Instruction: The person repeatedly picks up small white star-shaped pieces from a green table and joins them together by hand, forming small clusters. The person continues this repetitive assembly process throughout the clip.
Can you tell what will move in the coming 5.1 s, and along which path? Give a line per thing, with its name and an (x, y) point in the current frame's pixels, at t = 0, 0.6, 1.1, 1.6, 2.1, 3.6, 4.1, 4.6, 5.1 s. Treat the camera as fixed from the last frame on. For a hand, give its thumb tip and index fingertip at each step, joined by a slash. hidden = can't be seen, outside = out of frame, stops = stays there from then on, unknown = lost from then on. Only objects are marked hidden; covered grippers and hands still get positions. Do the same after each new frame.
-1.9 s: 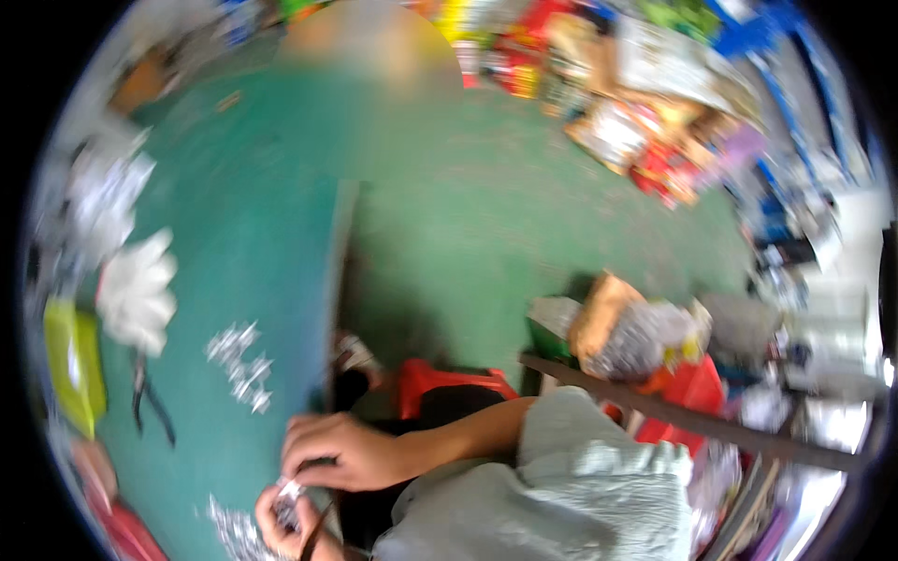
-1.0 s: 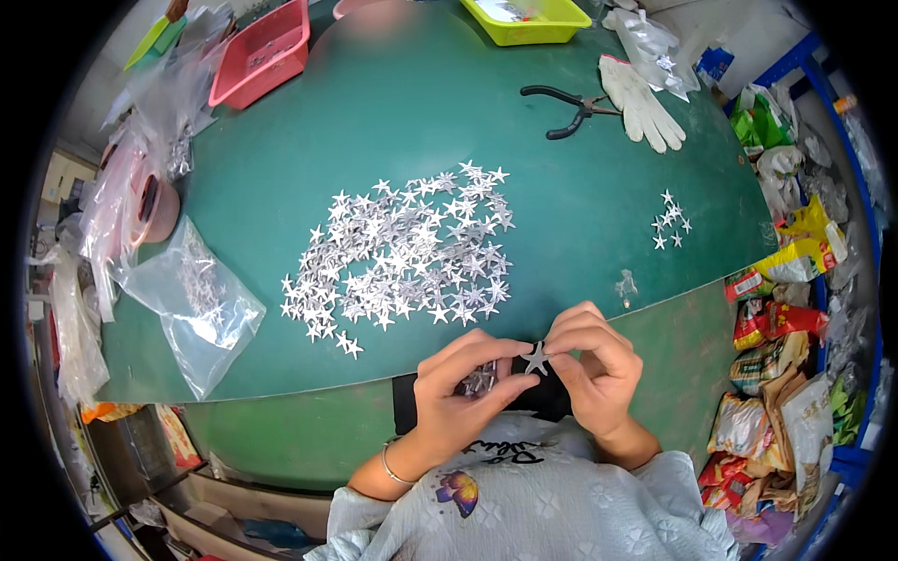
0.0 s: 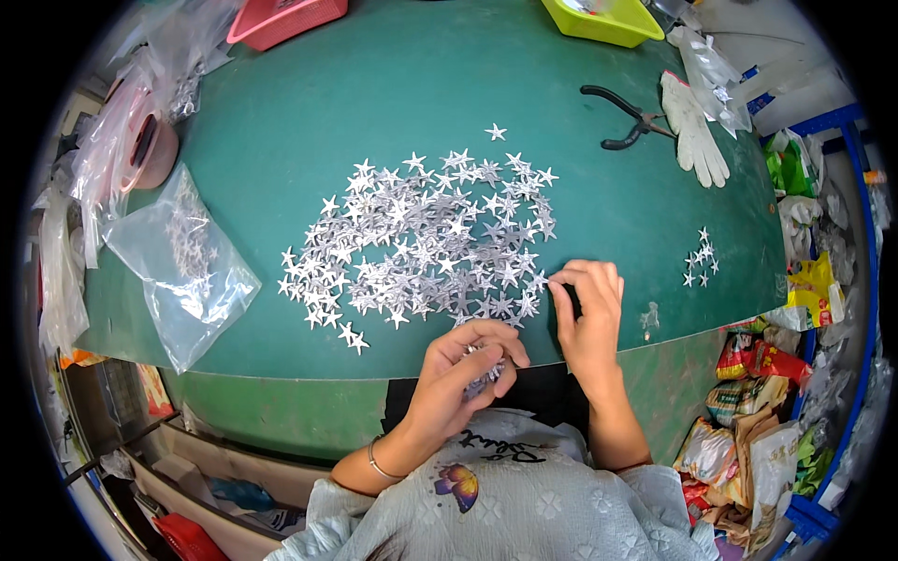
handful of silver-white stars: (484, 369) (475, 359) (475, 370) (478, 378) (478, 372) (459, 370) (470, 372) stops
small white star: (540, 280) (532, 343) (534, 359) (533, 371) (530, 370) hidden hidden hidden hidden
small white star: hidden hidden hidden hidden hidden (549, 314) (528, 354) stops
left hand: (498, 340)/(512, 339) (523, 365)/(520, 327) (525, 374)/(523, 341) (530, 385)/(526, 360) (521, 369)/(520, 361) (477, 345)/(495, 333) (523, 375)/(521, 342) (520, 368)/(522, 350) (515, 359)/(517, 365)
right hand: (556, 285)/(560, 281) (548, 337)/(551, 339) (548, 357)/(550, 354) unknown

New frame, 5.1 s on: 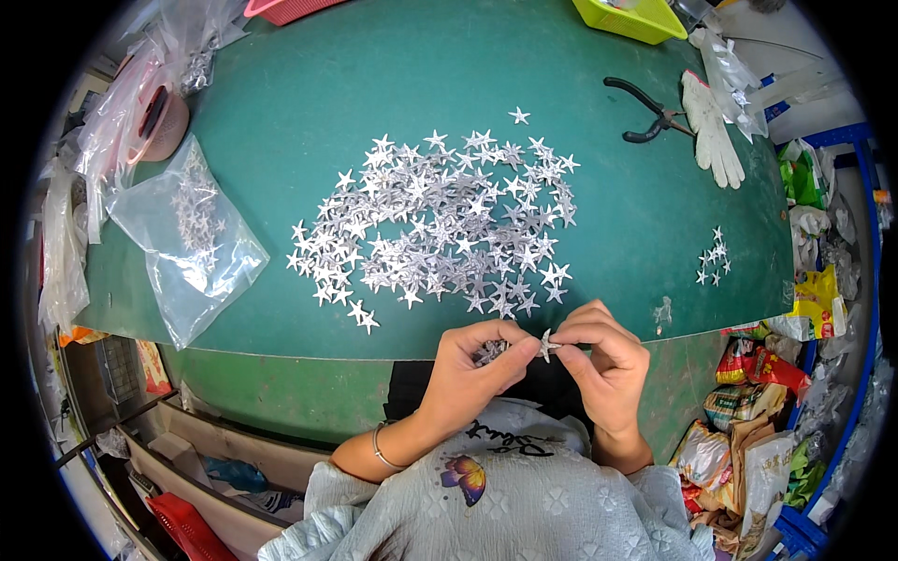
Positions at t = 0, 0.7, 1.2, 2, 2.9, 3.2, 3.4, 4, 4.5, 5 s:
handful of silver-white stars: (490, 352) (487, 370) (479, 371) (484, 365) (490, 365) (490, 346) (502, 349) (501, 357) (505, 360) (508, 365)
small clump of white stars: (530, 252) (522, 239) (578, 258) (562, 265) hidden hidden hidden hidden hidden hidden
small white star: hidden hidden hidden hidden (591, 271) (579, 309) (557, 337) (556, 340) (556, 350) hidden
left hand: (531, 345)/(533, 352) (490, 332)/(511, 359) (489, 343)/(499, 351) (502, 350)/(521, 340) (512, 346)/(534, 342) (526, 348)/(537, 328) (549, 358)/(551, 326) (541, 353)/(536, 358) (553, 370)/(559, 336) (521, 346)/(532, 356)
right hand: (552, 350)/(556, 337) (511, 279)/(504, 240) (581, 270)/(588, 247) (588, 269)/(586, 261) (594, 281)/(607, 270) (584, 314)/(587, 309) (560, 341)/(565, 334) (566, 343)/(575, 335) (566, 346)/(570, 347) (606, 271)/(618, 255)

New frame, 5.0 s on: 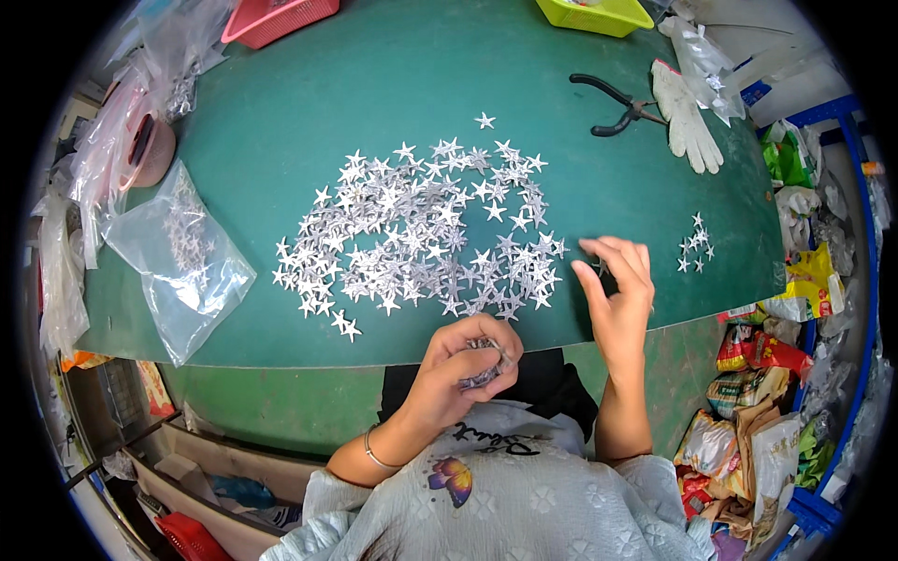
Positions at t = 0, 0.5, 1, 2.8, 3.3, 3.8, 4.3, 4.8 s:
handful of silver-white stars: (481, 363) (477, 350) (480, 345) (482, 359) (482, 359) (484, 347) (479, 357) (480, 358)
small white star: (599, 266) (599, 266) (599, 266) (599, 266) (601, 266) (541, 331) (537, 345) (536, 348)
small white star: hidden (567, 269) (537, 332) (530, 351) hidden hidden hidden hidden
left hand: (492, 344)/(505, 353) (504, 332)/(520, 331) (521, 340)/(522, 329) (523, 360)/(521, 349) (499, 341)/(502, 329) (521, 345)/(527, 335) (521, 353)/(527, 342) (520, 356)/(528, 345)
right hand: (579, 266)/(590, 248) (573, 268)/(581, 253) (544, 331)/(551, 314) (533, 349)/(540, 340) (599, 278)/(611, 257) (533, 351)/(547, 319) (544, 349)/(548, 339) (550, 350)/(539, 354)

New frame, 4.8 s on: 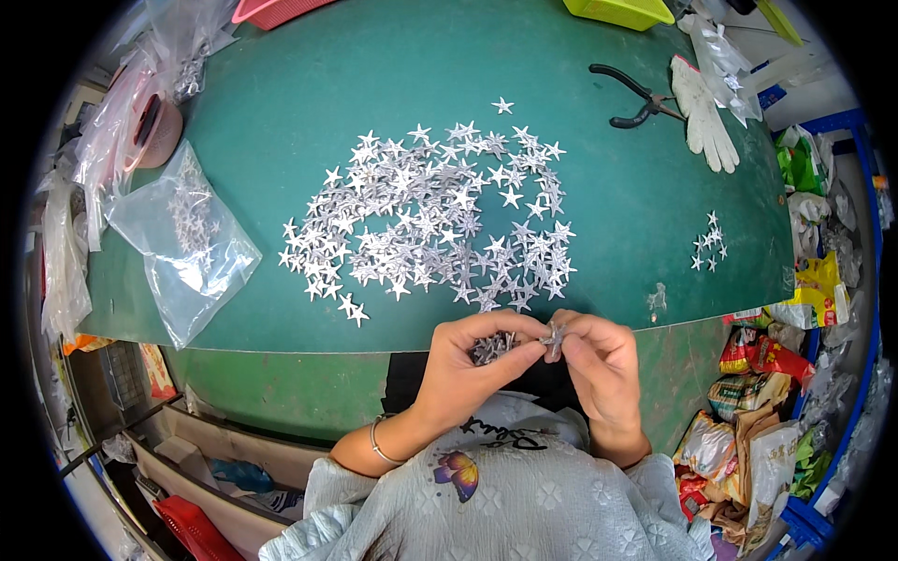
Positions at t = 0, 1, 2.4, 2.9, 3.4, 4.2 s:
handful of silver-white stars: (492, 348) (481, 334) (509, 342) (516, 345) (516, 374) (494, 338)
small white star: (553, 339) (632, 265) (578, 332) (578, 351) (579, 342) (617, 264)
left hand: (533, 348)/(542, 337) (523, 332)/(529, 322) (549, 341)/(551, 338) (550, 349)/(557, 353) (549, 336)/(560, 350) (533, 332)/(539, 318)
right hand: (565, 342)/(553, 346) (619, 280)/(636, 270) (573, 342)/(583, 331) (573, 349)/(573, 347) (574, 345)/(573, 339) (626, 267)/(626, 261)

